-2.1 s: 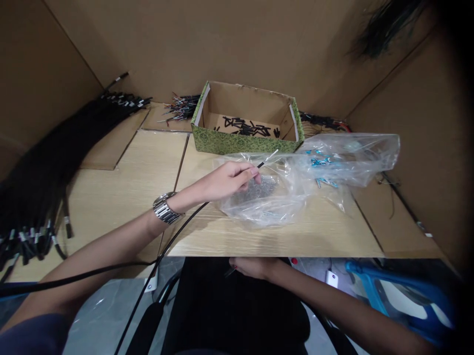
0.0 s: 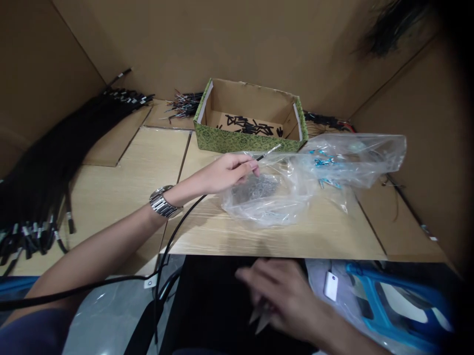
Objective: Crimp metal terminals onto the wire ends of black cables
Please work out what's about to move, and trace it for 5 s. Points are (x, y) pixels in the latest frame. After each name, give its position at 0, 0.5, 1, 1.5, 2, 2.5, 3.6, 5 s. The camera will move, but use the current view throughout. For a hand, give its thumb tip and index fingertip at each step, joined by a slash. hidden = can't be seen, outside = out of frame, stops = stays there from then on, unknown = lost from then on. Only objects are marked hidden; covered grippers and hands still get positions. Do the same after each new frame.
black cable with stripped end: (174, 234) (170, 232) (169, 234) (169, 232) (169, 226) (167, 231) (187, 225) (180, 229)
small red-handled snips: (261, 315) (213, 318) (181, 321) (222, 270) (215, 277) (299, 188) (283, 279) (259, 254)
left hand: (259, 164)/(258, 178) (259, 161)/(260, 176) (257, 159)/(257, 174) (259, 159)/(257, 173) (257, 163)/(254, 176) (249, 170)/(252, 175) (259, 174)/(255, 182) (257, 169)/(258, 175)

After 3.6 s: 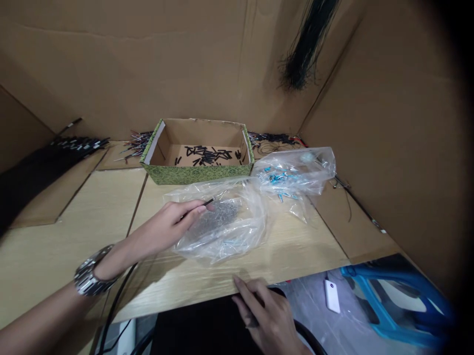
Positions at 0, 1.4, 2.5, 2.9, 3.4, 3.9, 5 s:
black cable with stripped end: (118, 293) (112, 299) (117, 293) (114, 299) (117, 295) (113, 298) (101, 314)
small red-handled snips: (252, 323) (223, 298) (257, 300) (244, 311) (245, 329) (239, 203) outside
left hand: (206, 211)/(209, 216) (203, 206)/(211, 209) (205, 206)/(212, 208) (206, 207)/(213, 208) (205, 207)/(210, 210) (204, 204)/(209, 207) (202, 204)/(211, 205)
right hand: (243, 300)/(236, 277) (209, 295)/(206, 267) (245, 293)/(238, 265) (239, 300)/(228, 280) (241, 305)/(229, 300) (231, 202)/(236, 205) (222, 348)/(206, 338)

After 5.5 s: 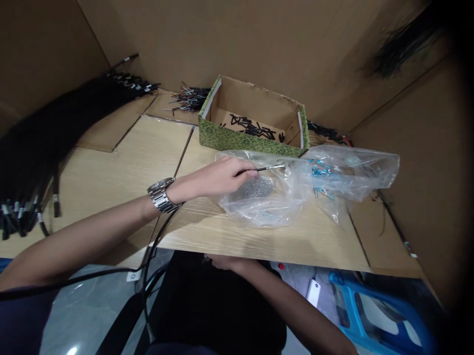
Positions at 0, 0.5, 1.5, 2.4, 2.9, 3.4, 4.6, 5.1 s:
black cable with stripped end: (153, 245) (151, 248) (188, 207) (198, 215) (260, 174) (222, 205) (220, 203) (212, 210)
small red-handled snips: hidden hidden (301, 309) (328, 255) (358, 196) (313, 171) (273, 178) (277, 182)
left hand: (257, 173)/(258, 180) (257, 173)/(260, 180) (251, 170)/(250, 170) (256, 175)/(254, 177) (272, 167)/(269, 185) (266, 165)/(260, 180) (262, 169)/(248, 189) (259, 175)/(243, 194)

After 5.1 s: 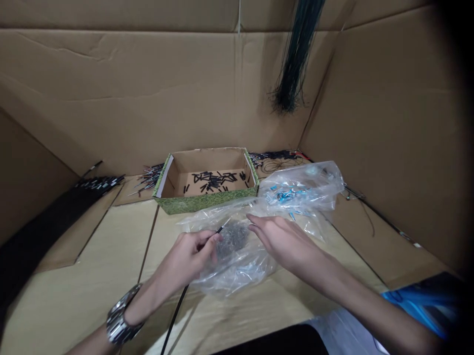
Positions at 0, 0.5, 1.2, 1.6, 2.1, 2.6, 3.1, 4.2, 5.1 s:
black cable with stripped end: (179, 304) (174, 317) (174, 321) (173, 325) (174, 321) (174, 322) (173, 325) (174, 318) (179, 314)
small red-handled snips: (242, 234) (249, 235) (240, 231) (237, 229) (231, 229) (236, 228) (232, 225) (237, 225) (230, 228)
left hand: (221, 237)/(215, 261) (219, 239)/(217, 253) (218, 240)/(217, 250) (218, 244)/(214, 254) (215, 242)/(210, 254) (216, 241)/(213, 249) (216, 242)/(213, 250) (214, 240)/(214, 245) (217, 241)/(214, 251)

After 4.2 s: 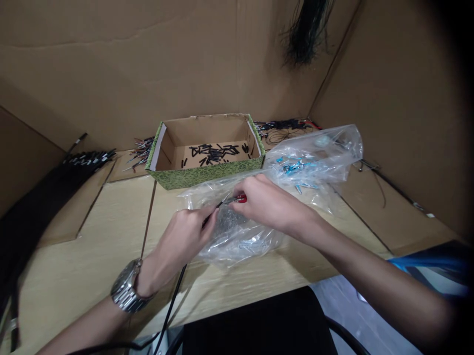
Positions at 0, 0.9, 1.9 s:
small red-handled snips: (239, 198) (232, 202) (229, 197)
right hand: (235, 204)/(242, 209) (230, 205)/(237, 212) (224, 204)/(231, 207)

